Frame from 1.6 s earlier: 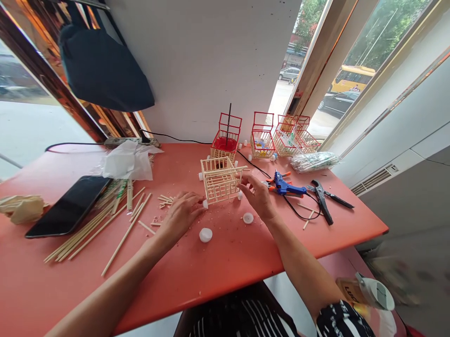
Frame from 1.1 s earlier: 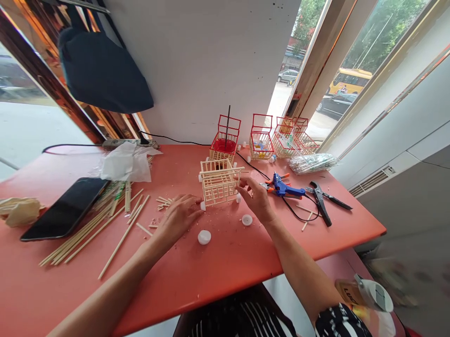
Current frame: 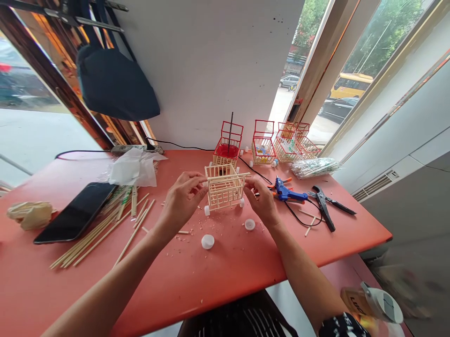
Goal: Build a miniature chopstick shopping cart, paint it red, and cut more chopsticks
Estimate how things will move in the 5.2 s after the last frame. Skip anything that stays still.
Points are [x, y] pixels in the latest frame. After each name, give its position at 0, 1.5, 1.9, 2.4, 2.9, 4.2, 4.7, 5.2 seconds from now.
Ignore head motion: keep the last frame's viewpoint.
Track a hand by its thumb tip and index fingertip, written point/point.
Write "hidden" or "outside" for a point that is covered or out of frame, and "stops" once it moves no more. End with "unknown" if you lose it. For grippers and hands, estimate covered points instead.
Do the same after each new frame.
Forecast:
miniature wooden chopstick cart with white wheels: [224, 189] [184, 161] [186, 169] [185, 161] [180, 168] [212, 187] stops
left hand: [206, 187]/[208, 186] [162, 160]/[162, 164] [165, 170]/[165, 173] [169, 158]/[171, 161] [160, 160]/[163, 160] [214, 161]/[214, 163] [183, 185]/[185, 174] [179, 196]/[182, 183]
right hand: [245, 188]/[242, 182] [250, 186]/[244, 181] [250, 186]/[245, 181] [250, 186]/[245, 181] [253, 183]/[248, 178] [241, 192]/[238, 186] [248, 187]/[244, 183] [245, 117]/[247, 125]

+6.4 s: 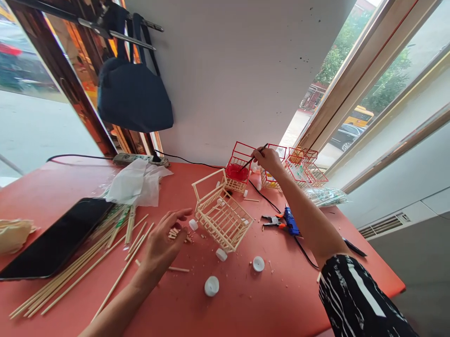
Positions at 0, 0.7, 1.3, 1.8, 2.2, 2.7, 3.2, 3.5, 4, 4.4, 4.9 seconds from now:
thin black paintbrush: [253, 158] [255, 161] [255, 162] [264, 164] [270, 177] [245, 181] [256, 174] [262, 172] [263, 169] [267, 171] [267, 177]
left hand: [184, 229]/[191, 213] [184, 229]/[192, 213] [184, 228]/[192, 212] [184, 228]/[192, 213] [186, 227]/[194, 214] [185, 227]/[194, 214] [187, 226]/[195, 212] [190, 226]/[196, 211] stops
right hand: [256, 151]/[251, 158] [259, 156]/[253, 162] [256, 160]/[252, 163] [266, 164]/[262, 166] [284, 175]/[276, 178] [259, 177]/[252, 181] [268, 170]/[261, 174] [273, 168]/[267, 172] [274, 164]/[268, 168] [278, 165]/[272, 170] [277, 171]/[272, 175]

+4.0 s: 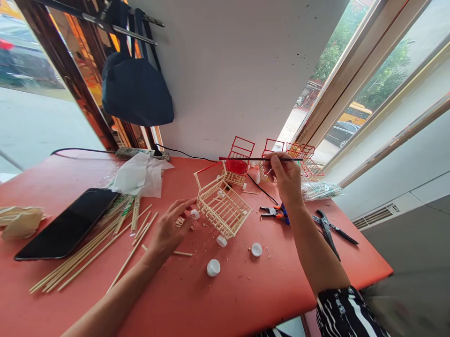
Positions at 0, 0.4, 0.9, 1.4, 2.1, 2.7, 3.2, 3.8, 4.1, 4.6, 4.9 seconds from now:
thin black paintbrush: [261, 159] [265, 161] [264, 167] [263, 170] [263, 166] [258, 180] [257, 189] [260, 176] [263, 172] [252, 175] [245, 176]
right hand: [271, 154]/[266, 159] [275, 155]/[269, 161] [274, 161]/[270, 165] [273, 165]/[269, 170] [272, 161]/[269, 166] [261, 183]/[254, 180] [258, 193]/[252, 191] [264, 179]/[258, 177] [269, 174]/[263, 173] [263, 173]/[257, 175] [256, 174]/[251, 176]

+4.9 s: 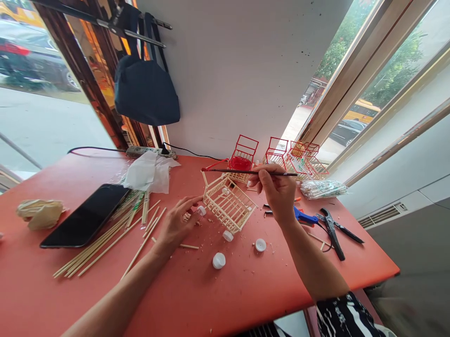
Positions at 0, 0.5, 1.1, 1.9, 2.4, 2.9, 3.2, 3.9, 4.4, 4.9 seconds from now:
thin black paintbrush: [250, 172] [251, 166] [255, 176] [250, 187] [251, 178] [250, 171] [250, 172] [247, 194] [245, 203] [253, 189]
right hand: [260, 170]/[255, 172] [258, 163]/[255, 167] [263, 172]/[258, 175] [256, 187]/[252, 189] [254, 175]/[252, 180] [254, 167]/[252, 172] [255, 169]/[252, 173] [244, 193]/[240, 194] [243, 203]/[239, 206] [259, 190]/[252, 189]

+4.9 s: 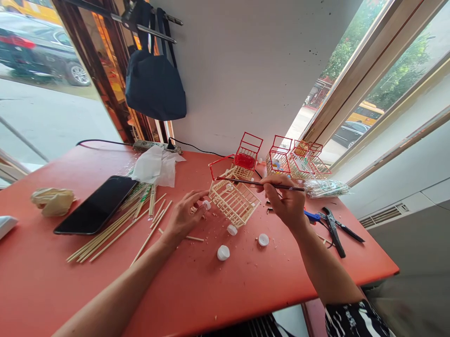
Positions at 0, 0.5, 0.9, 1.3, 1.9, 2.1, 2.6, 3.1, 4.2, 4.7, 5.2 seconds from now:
thin black paintbrush: [260, 183] [262, 178] [264, 172] [271, 169] [265, 171] [259, 171] [269, 165] [271, 164] [272, 163] [272, 165] [259, 174]
right hand: [266, 185]/[259, 184] [270, 176]/[264, 179] [272, 171]/[267, 174] [278, 166]/[275, 169] [278, 164]/[275, 171] [273, 161]/[271, 169] [281, 158]/[279, 165] [281, 157]/[278, 164] [284, 155]/[282, 164] [284, 156]/[282, 164] [272, 165]/[269, 171]

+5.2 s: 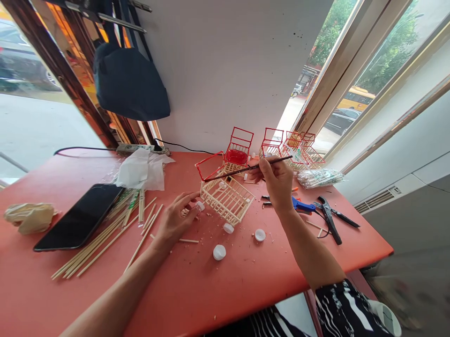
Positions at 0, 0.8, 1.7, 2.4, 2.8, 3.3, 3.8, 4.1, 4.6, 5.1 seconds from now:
thin black paintbrush: [248, 168] [241, 183] [250, 181] [244, 185] [244, 187] [241, 186] [258, 174] [257, 169] [255, 169] [253, 170]
right hand: [261, 158]/[259, 165] [245, 180]/[242, 186] [253, 180]/[249, 182] [245, 184]/[242, 188] [245, 186]/[242, 190] [244, 185]/[240, 190] [262, 172]/[257, 176] [260, 169]/[256, 171] [258, 168]/[254, 171] [256, 168]/[253, 172]

